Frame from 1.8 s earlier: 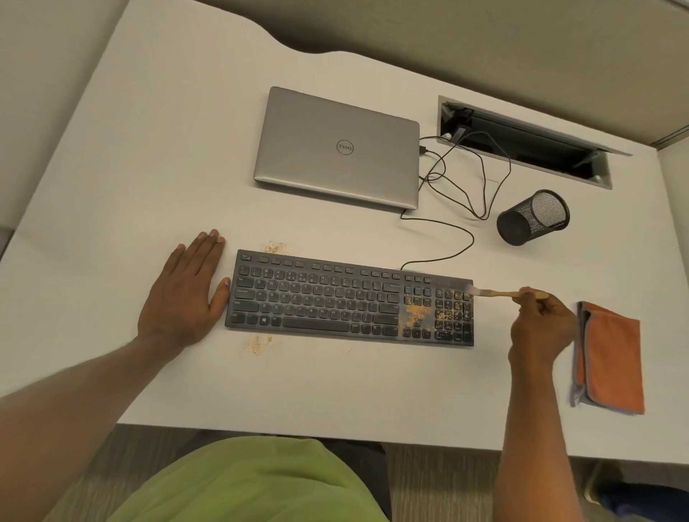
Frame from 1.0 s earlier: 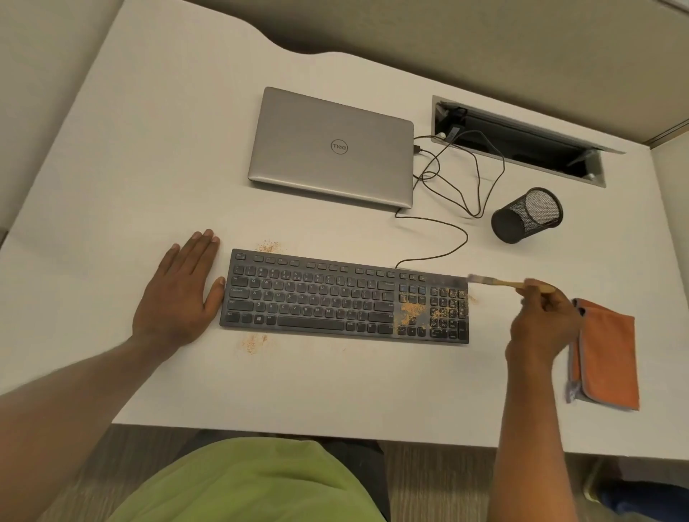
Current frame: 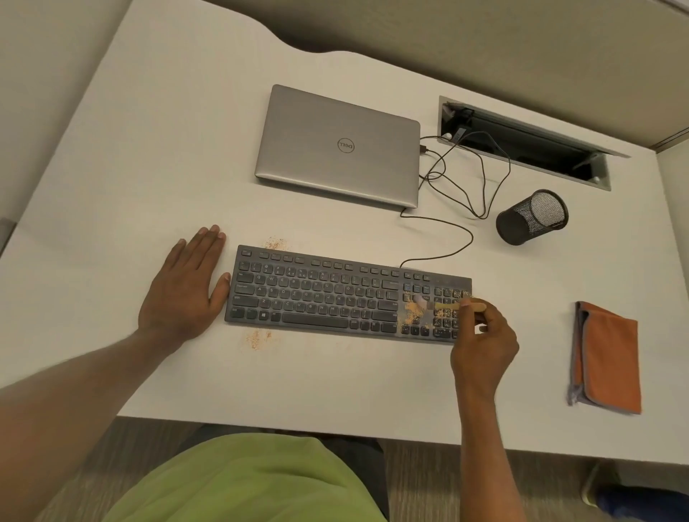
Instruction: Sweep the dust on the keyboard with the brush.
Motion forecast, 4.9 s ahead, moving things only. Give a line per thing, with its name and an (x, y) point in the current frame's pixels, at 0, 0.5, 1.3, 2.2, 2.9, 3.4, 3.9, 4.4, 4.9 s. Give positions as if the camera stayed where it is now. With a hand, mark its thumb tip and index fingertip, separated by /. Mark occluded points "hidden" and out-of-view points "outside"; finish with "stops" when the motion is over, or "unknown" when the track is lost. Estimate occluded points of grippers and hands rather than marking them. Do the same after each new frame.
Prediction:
small wooden-handled brush: (451, 307) (449, 306) (438, 288) (452, 294) (446, 289) (468, 291) (464, 288) (461, 303) (457, 312)
right hand: (471, 303)/(462, 303) (467, 307)/(462, 304) (453, 296)/(451, 290) (467, 299)/(459, 290) (462, 292)/(457, 285) (483, 294)/(478, 289) (481, 289)/(476, 284) (480, 300)/(472, 300) (471, 312)/(469, 310)

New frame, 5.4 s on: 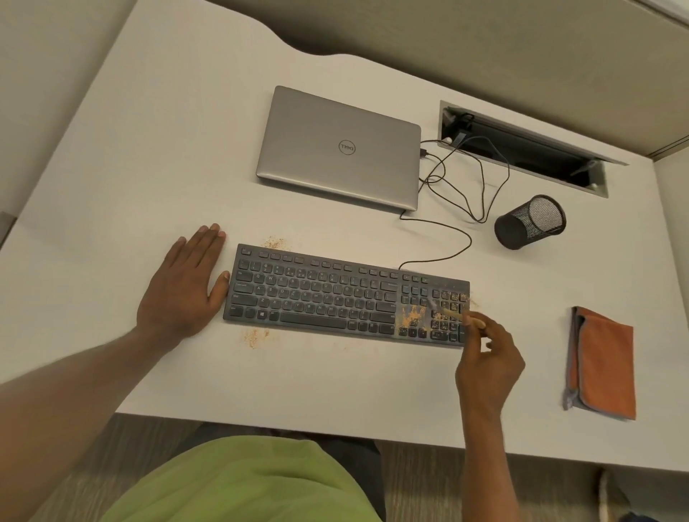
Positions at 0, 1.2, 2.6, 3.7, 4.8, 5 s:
small wooden-handled brush: (455, 315) (449, 327) (425, 319) (443, 318) (440, 313) (406, 307)
right hand: (471, 322)/(467, 314) (460, 333)/(453, 322) (433, 332)/(428, 317) (451, 330)/(446, 317) (446, 318)/(445, 309) (417, 317)/(413, 304)

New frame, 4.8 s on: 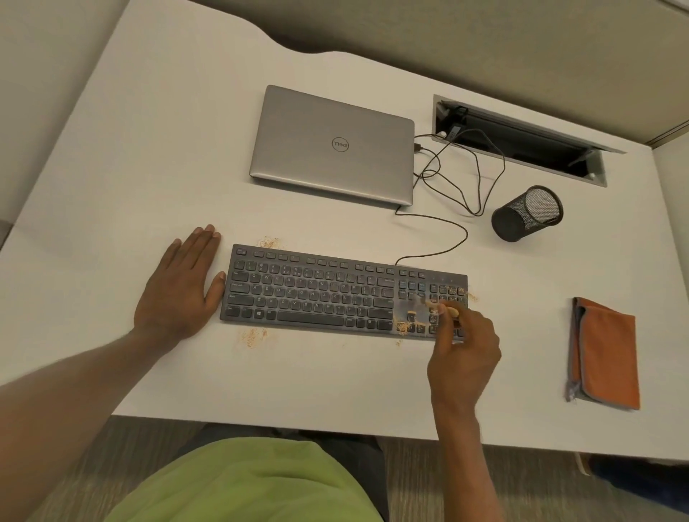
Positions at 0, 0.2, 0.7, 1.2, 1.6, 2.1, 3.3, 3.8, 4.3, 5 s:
small wooden-handled brush: (436, 307) (402, 302) (452, 311) (448, 316) (429, 313) (427, 296) (455, 301) (433, 311) (426, 329) (424, 329)
right hand: (443, 312)/(441, 303) (413, 312)/(408, 299) (464, 325)/(460, 311) (461, 321)/(460, 315) (442, 314)/(442, 309) (437, 308)/(439, 295) (471, 306)/(467, 301) (448, 312)/(443, 309) (437, 329)/(433, 326) (435, 336)/(434, 328)

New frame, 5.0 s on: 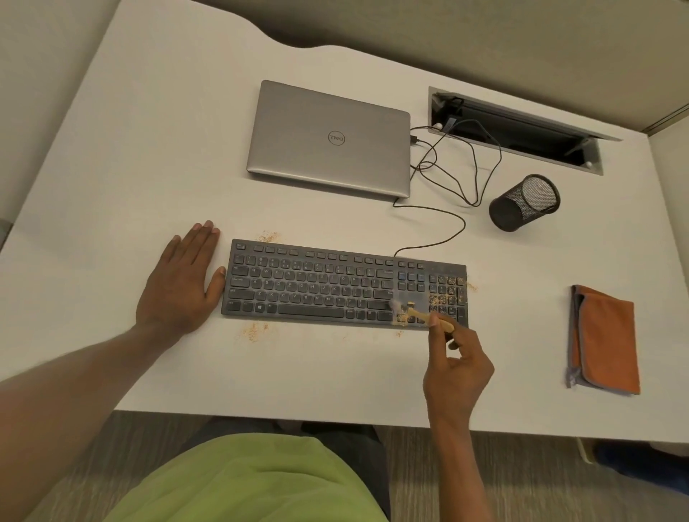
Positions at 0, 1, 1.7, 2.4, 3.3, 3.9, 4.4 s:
small wooden-handled brush: (424, 317) (423, 325) (424, 316) (423, 321) (423, 316) (433, 334) (430, 329)
right hand: (434, 324)/(434, 317) (435, 333)/(435, 321) (435, 324)/(435, 315) (432, 330)/(430, 320) (433, 318)/(428, 311) (446, 339)/(444, 334) (441, 338)/(441, 330)

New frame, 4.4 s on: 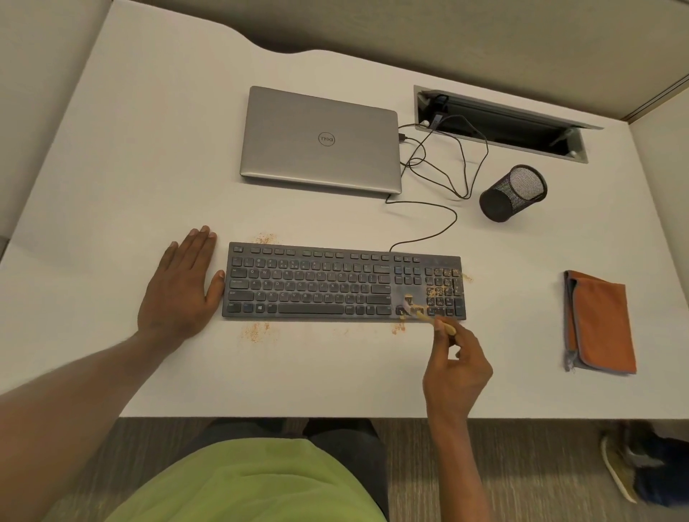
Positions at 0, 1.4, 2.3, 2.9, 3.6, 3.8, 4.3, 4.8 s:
small wooden-handled brush: (428, 319) (415, 330) (433, 312) (420, 309) (438, 293) (442, 289) (439, 291) (430, 300)
right hand: (439, 326)/(440, 319) (429, 345)/(427, 331) (445, 321)/(441, 313) (433, 312)/(427, 306) (450, 295)/(442, 289) (454, 291)/(447, 285) (450, 292)/(444, 286) (439, 306)/(440, 297)

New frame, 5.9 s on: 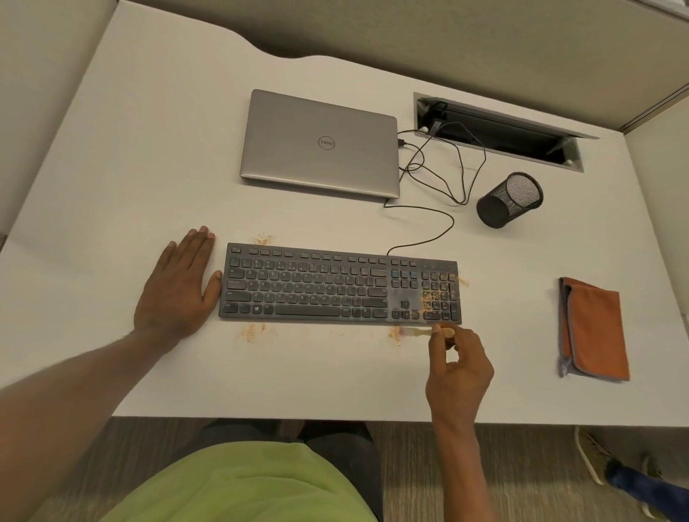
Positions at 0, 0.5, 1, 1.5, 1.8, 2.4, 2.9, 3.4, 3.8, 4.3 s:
small wooden-handled brush: (426, 332) (423, 311) (418, 306) (413, 318) (434, 313) (434, 322) (434, 329) (439, 313) (435, 312) (450, 310)
right hand: (441, 329)/(438, 325) (435, 314)/(431, 306) (427, 310)/(428, 301) (421, 321)/(423, 312) (446, 318)/(448, 309) (444, 328)/(447, 318) (443, 336)/(446, 324) (452, 321)/(451, 306) (447, 317)/(445, 305) (459, 315)/(457, 305)

